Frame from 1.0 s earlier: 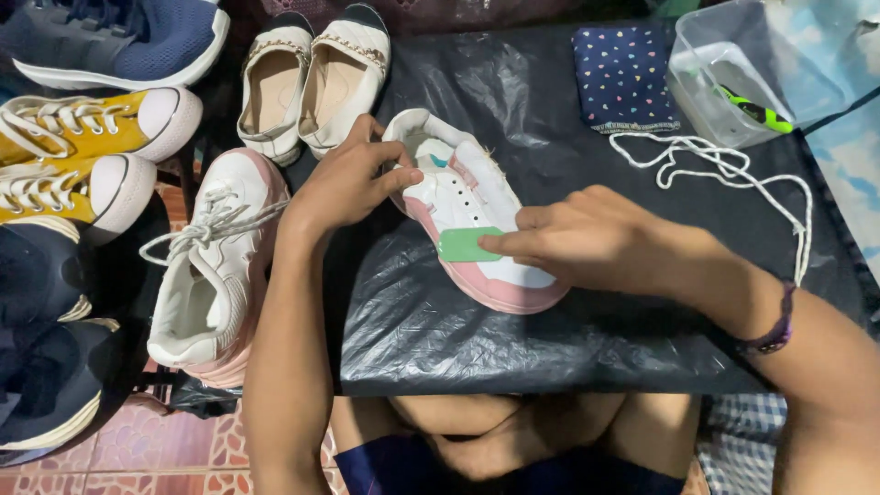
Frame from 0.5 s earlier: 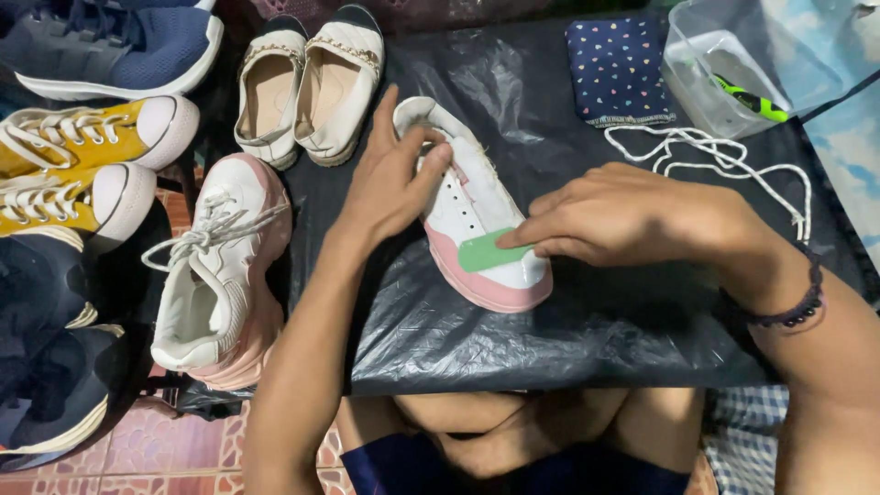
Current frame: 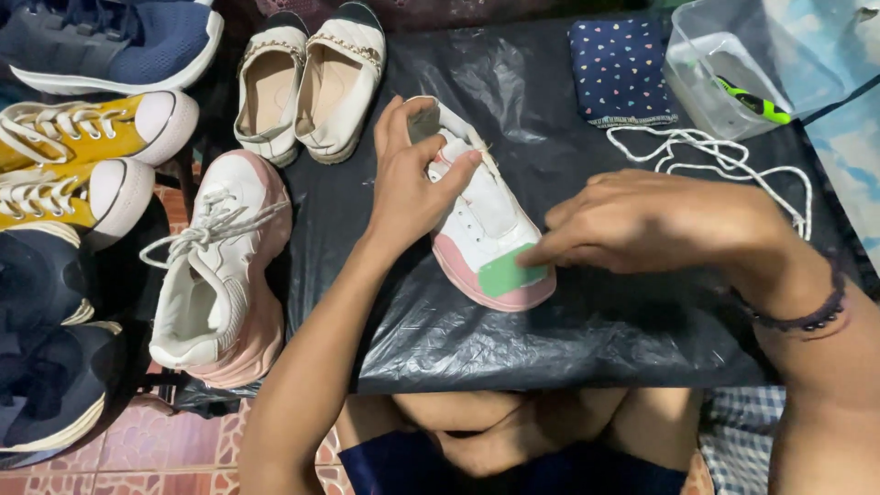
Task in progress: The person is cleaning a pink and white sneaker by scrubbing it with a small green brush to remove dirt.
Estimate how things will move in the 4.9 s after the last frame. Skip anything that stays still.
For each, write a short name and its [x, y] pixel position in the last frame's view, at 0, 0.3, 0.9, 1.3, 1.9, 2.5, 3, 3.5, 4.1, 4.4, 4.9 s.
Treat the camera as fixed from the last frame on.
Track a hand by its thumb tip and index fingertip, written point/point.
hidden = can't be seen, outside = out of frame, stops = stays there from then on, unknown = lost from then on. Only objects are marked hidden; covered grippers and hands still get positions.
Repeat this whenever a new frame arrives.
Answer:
small green brush: [514, 269] [495, 255] [531, 262] [541, 252] [512, 262] [521, 266] [496, 248] [494, 266] [510, 258] [513, 259] [524, 243]
unlaced pink and white sneaker: [480, 209] [468, 206] [468, 203] [465, 204] [456, 208] stops
left hand: [474, 155]/[454, 172] [468, 154]/[433, 177] [469, 154]/[436, 173] [466, 156]/[435, 175] [457, 161]/[428, 179] [459, 161]/[432, 180] [461, 159]/[432, 181] [462, 162]/[437, 181] [462, 162]/[435, 182] [463, 161]/[432, 182] [465, 165]/[441, 177]
right hand: [564, 263]/[523, 268] [543, 251]/[500, 249] [591, 245]/[531, 257] [599, 252]/[541, 251] [570, 258]/[512, 257] [567, 253]/[520, 256] [542, 251]/[493, 244] [544, 263]/[500, 260] [556, 263]/[517, 256] [555, 263]/[511, 255] [551, 242]/[507, 238]

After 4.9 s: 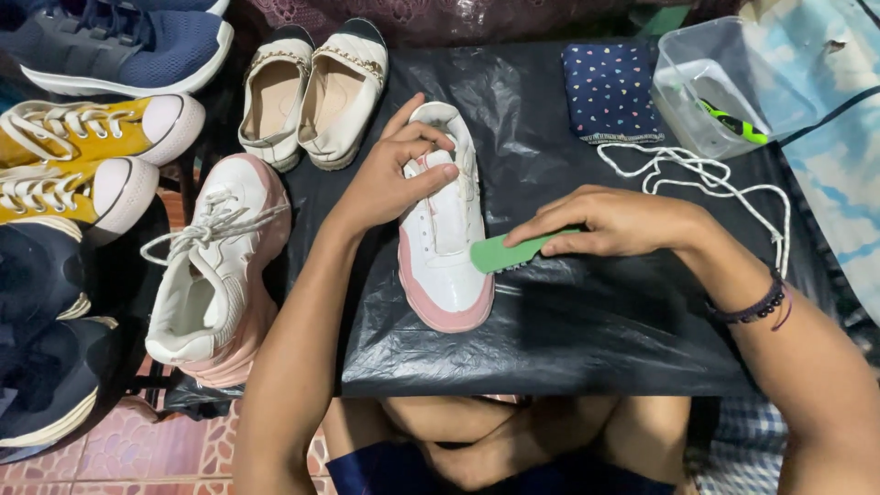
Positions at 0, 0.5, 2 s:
small green brush: [513, 249] [511, 223] [507, 211]
left hand: [458, 174]/[434, 185] [441, 149]/[431, 187] [442, 151]/[426, 190]
right hand: [539, 249]/[497, 244] [528, 231]/[496, 207] [525, 224]/[493, 188]

